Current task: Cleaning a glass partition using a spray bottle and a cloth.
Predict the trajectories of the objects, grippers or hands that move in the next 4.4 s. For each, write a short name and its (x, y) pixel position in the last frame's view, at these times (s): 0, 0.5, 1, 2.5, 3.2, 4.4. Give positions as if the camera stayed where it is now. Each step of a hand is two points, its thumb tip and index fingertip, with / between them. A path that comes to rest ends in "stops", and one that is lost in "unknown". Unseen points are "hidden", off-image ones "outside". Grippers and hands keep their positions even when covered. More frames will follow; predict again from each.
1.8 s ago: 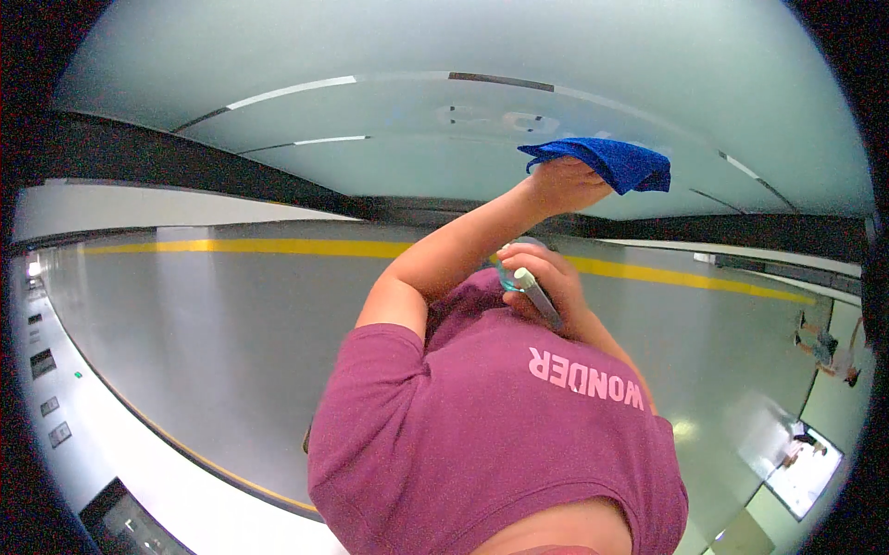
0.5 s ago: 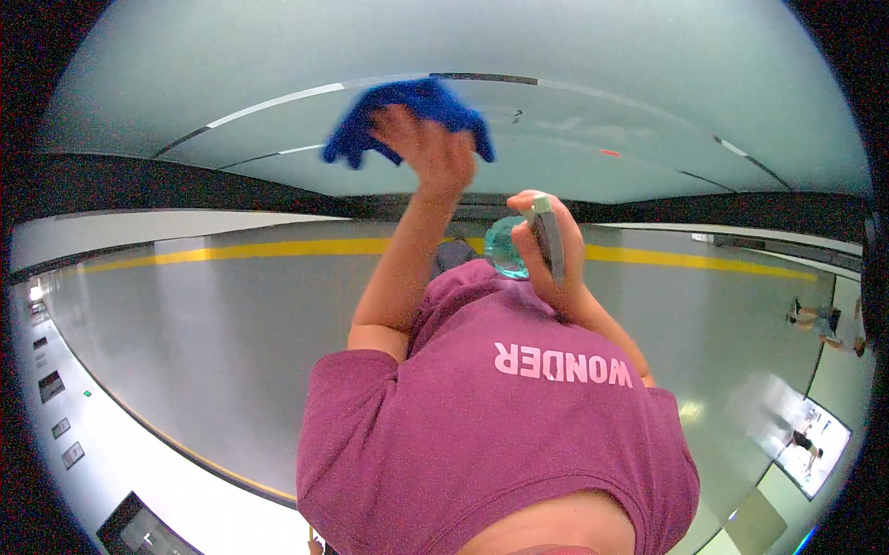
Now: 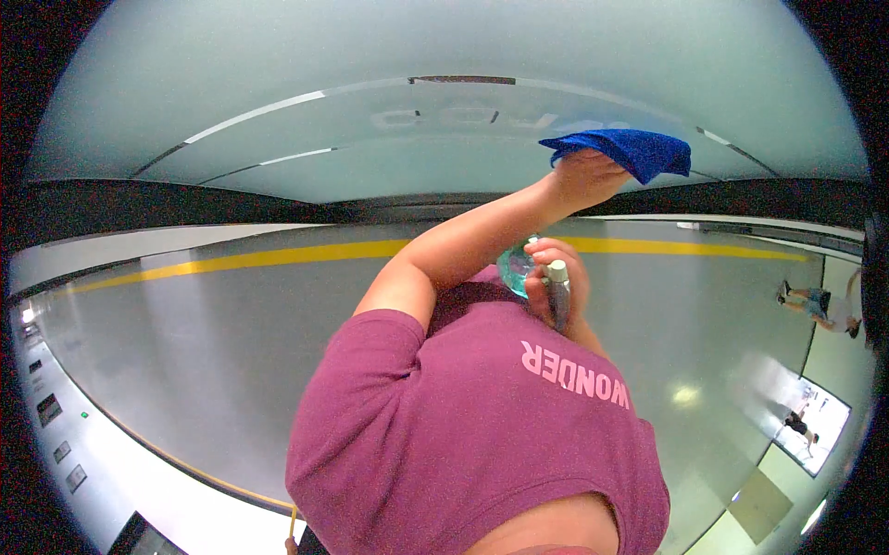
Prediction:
blue cleaning cloth: (622, 151) (482, 115) (230, 167) (507, 139) (257, 183) (289, 182)
teal spray bottle with grey trigger head: (538, 277) (530, 278) (509, 291) (552, 323) (571, 292) (586, 293)
left hand: (620, 172)/(643, 161) (512, 132)/(509, 109) (252, 148)/(213, 164) (575, 167)/(563, 120) (260, 148)/(189, 172) (226, 130)/(136, 157)
right hand: (525, 279)/(534, 254) (514, 278)/(524, 253) (492, 285)/(484, 267) (538, 330)/(538, 313) (554, 299)/(550, 277) (563, 300)/(562, 274)

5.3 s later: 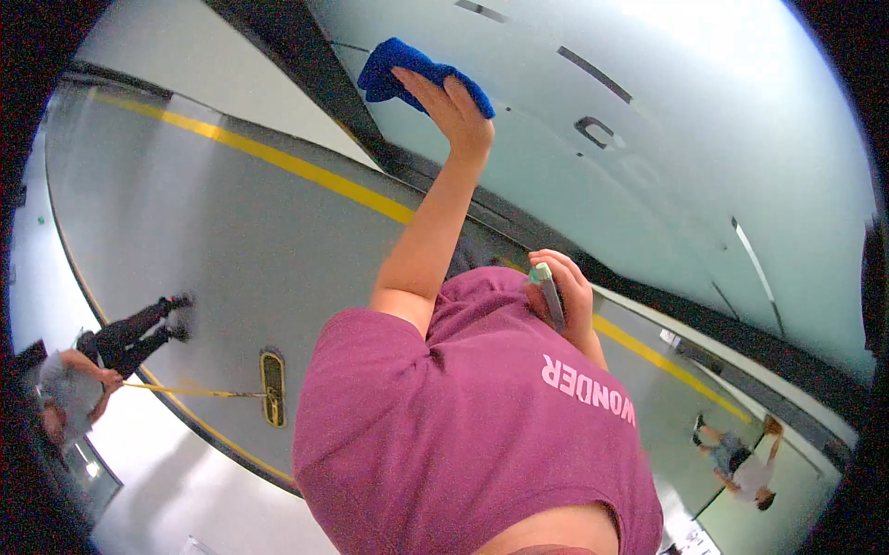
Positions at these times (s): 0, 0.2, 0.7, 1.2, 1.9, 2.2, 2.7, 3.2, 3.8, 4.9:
blue cleaning cloth: (417, 75) (458, 81) (498, 86) (491, 89) (600, 155) (654, 203) (594, 156) (419, 64) (672, 235) (500, 108)
teal spray bottle with grey trigger head: (546, 291) (548, 280) (564, 234) (574, 231) (570, 255) (573, 285) (570, 300) (570, 303) (602, 334) (571, 297)
left hand: (450, 82)/(401, 68) (498, 99)/(452, 74) (534, 116)/(516, 78) (519, 111)/(498, 79) (614, 182)/(633, 169) (666, 224)/(686, 220) (608, 188)/(621, 175) (455, 72)/(425, 51) (673, 254)/(699, 253) (515, 127)/(520, 105)
right hand: (526, 284)/(536, 261) (530, 270)/(538, 246) (558, 215)/(571, 201) (587, 205)/(588, 202) (580, 240)/(590, 229) (570, 274)/(584, 259) (560, 287)/(575, 268) (552, 294)/(570, 273) (592, 322)/(615, 306) (554, 292)/(569, 268)

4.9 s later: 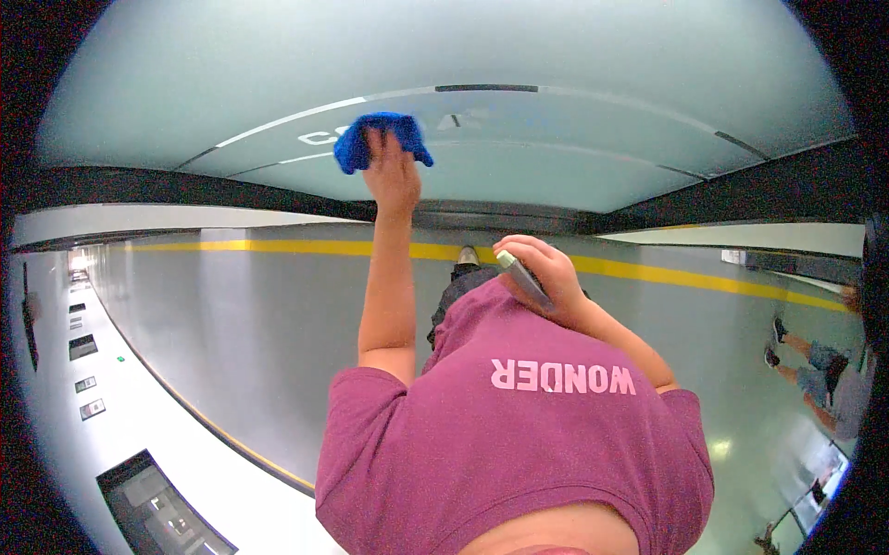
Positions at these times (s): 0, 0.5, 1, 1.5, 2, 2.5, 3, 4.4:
blue cleaning cloth: (381, 140) (354, 142) (527, 146) (325, 151) (492, 125) (592, 243) (601, 239) (330, 186)
teal spray bottle with grey trigger head: (524, 279) (544, 278) (558, 289) (542, 304) (542, 297) (570, 285) (554, 275) (543, 254)
left hand: (406, 147)/(394, 127) (373, 133)/(337, 136) (536, 168)/(558, 148) (334, 142)/(305, 144) (518, 144)/(508, 111) (569, 226)/(584, 215) (571, 250)/(592, 228) (348, 222)/(325, 202)
right hand: (505, 282)/(504, 251) (522, 275)/(528, 247) (537, 286)/(544, 258) (525, 304)/(525, 273) (534, 290)/(538, 263) (546, 274)/(565, 226) (523, 312)/(540, 229) (523, 253)/(534, 197)

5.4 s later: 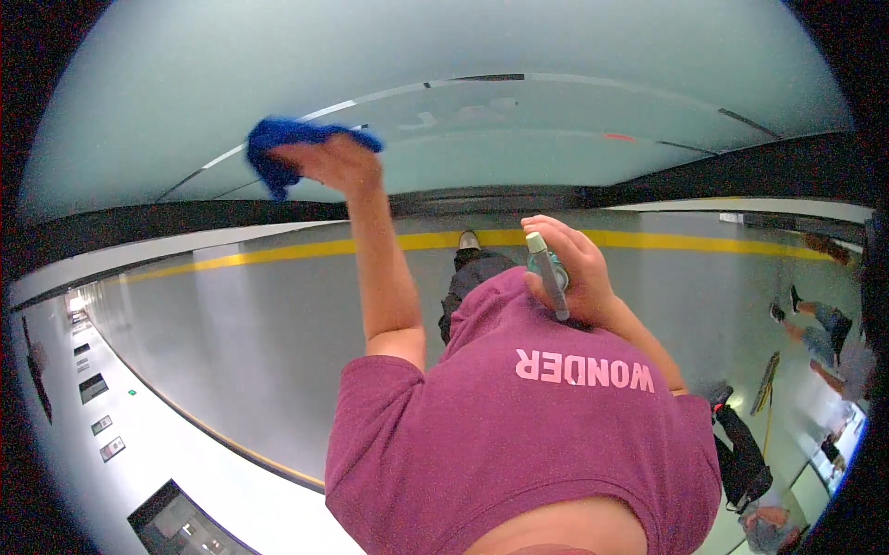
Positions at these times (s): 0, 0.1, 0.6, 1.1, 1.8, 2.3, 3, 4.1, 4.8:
blue cleaning cloth: (303, 148) (263, 178) (388, 134) (519, 129) (282, 157) (643, 110) (605, 122) (534, 221) (521, 209)
teal spray bottle with grey trigger head: (547, 273) (550, 275) (562, 280) (554, 283) (529, 287) (578, 295) (576, 289) (595, 255) (612, 238)
left hand: (336, 131)/(286, 130) (304, 144)/(257, 159) (460, 124)/(405, 121) (545, 144)/(559, 118) (337, 129)/(270, 144) (668, 144)/(692, 113) (606, 145)/(629, 142) (525, 200)/(543, 186) (502, 197)/(518, 170)
right hand: (532, 277)/(531, 229) (532, 278)/(532, 231) (541, 282)/(550, 237) (536, 284)/(539, 244) (521, 286)/(522, 246) (568, 294)/(584, 252) (562, 288)/(583, 247) (580, 252)/(606, 210) (586, 237)/(614, 176)

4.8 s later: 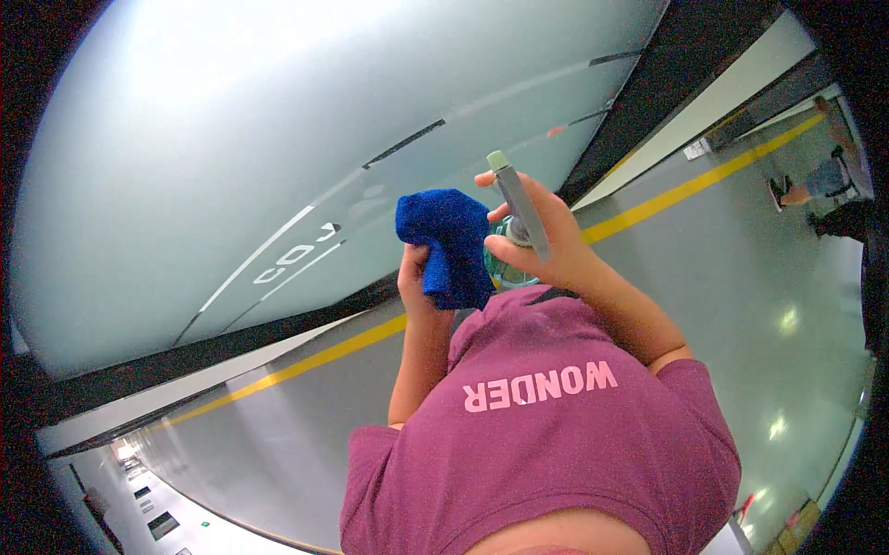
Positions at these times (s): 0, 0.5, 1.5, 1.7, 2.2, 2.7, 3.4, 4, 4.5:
blue cleaning cloth: (446, 244) (341, 187) (338, 195) (233, 288) (334, 131) (571, 72) (236, 259) (190, 330) (219, 273)
teal spray bottle with grey trigger head: (517, 232) (543, 257) (512, 284) (489, 295) (520, 304) (568, 292) (475, 303) (435, 302) (441, 307)
left hand: (422, 242)/(431, 212) (370, 209)/(343, 183) (384, 186)/(353, 174) (249, 260)/(216, 278) (434, 121)/(384, 87) (594, 105)/(597, 83) (265, 233)/(227, 243) (181, 327)/(183, 334) (241, 255)/(208, 276)
right hand: (494, 244)/(488, 177) (520, 272)/(519, 204) (499, 299)/(487, 244) (476, 313)/(460, 262) (502, 321)/(493, 270) (542, 305)/(552, 255) (463, 318)/(447, 276) (428, 317)/(406, 279) (433, 318)/(405, 284)

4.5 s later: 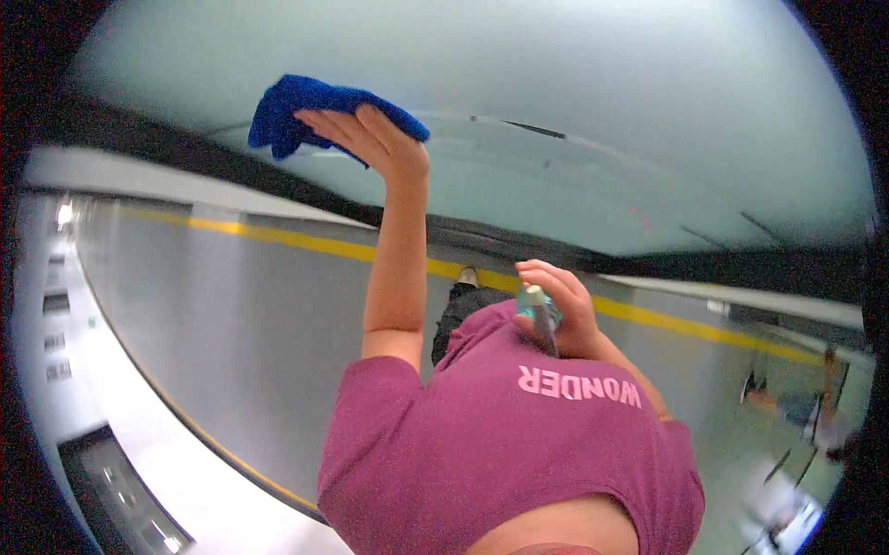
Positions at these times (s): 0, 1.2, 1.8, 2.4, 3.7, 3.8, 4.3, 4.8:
blue cleaning cloth: (328, 111) (641, 242) (678, 278) (698, 280) stops
teal spray bottle with grey trigger head: (539, 315) (615, 351) (643, 348) (691, 346) (693, 338) stops
left hand: (372, 112)/(311, 104) (645, 262)/(650, 263) (706, 235)/(686, 241) (718, 239)/(704, 242) (719, 237)/(700, 243) stops
right hand: (518, 316)/(525, 273) (596, 347)/(629, 316) (625, 346)/(655, 314) (673, 347)/(699, 316) (674, 337)/(699, 308) stops

